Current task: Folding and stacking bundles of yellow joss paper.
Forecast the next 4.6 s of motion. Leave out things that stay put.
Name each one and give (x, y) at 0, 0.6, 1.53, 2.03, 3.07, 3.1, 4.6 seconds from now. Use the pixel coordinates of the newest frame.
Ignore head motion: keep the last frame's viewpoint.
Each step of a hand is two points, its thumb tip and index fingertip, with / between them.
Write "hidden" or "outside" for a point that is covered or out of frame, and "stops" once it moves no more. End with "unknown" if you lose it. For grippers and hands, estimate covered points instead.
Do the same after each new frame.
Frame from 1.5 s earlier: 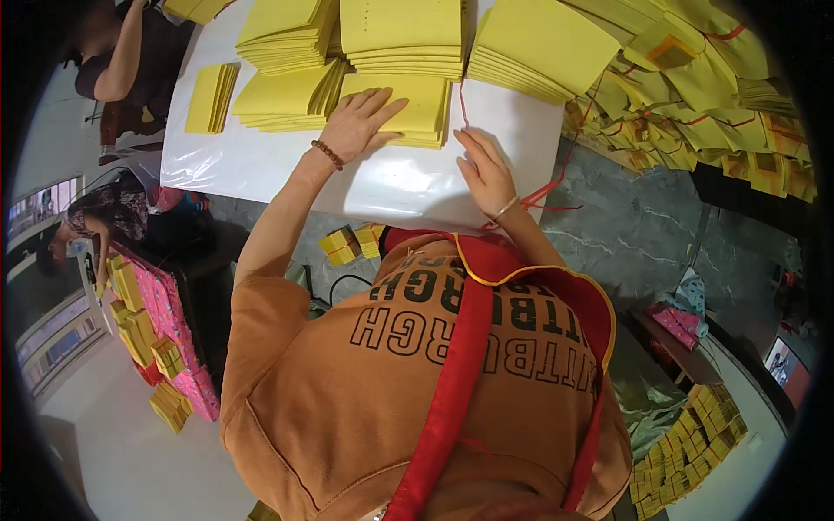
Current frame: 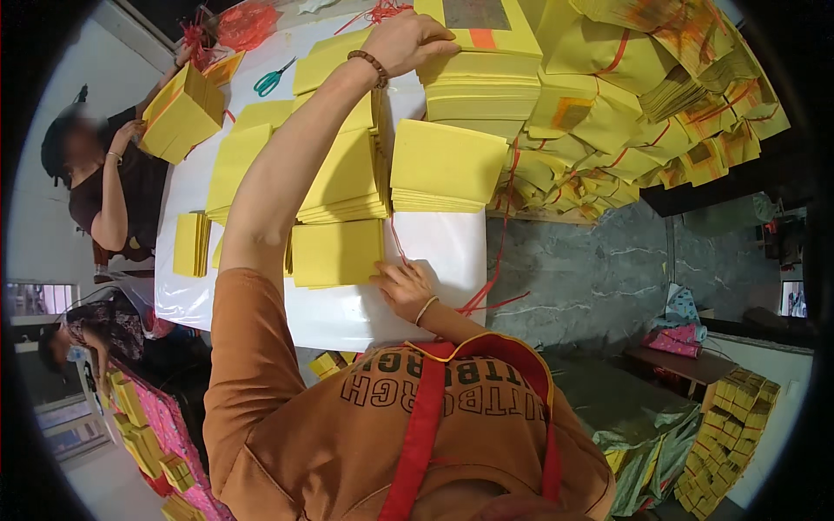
thin stack of yellow joss paper with silver foil: (474, 18) (475, 17) (473, 14) (473, 13) hidden hidden (444, 276)
left hand: (453, 47)/(443, 36) (454, 47)/(444, 37) (449, 32)/(446, 30) (447, 35)/(445, 35) (375, 5)/outside (365, 22)/outside (415, 296)/(398, 264)
right hand: (385, 291)/(374, 280) (385, 289)/(374, 280) (385, 290)/(374, 280) (386, 290)/(374, 280) (401, 274)/(414, 244) (410, 264)/(436, 225) (471, 298)/(494, 270)

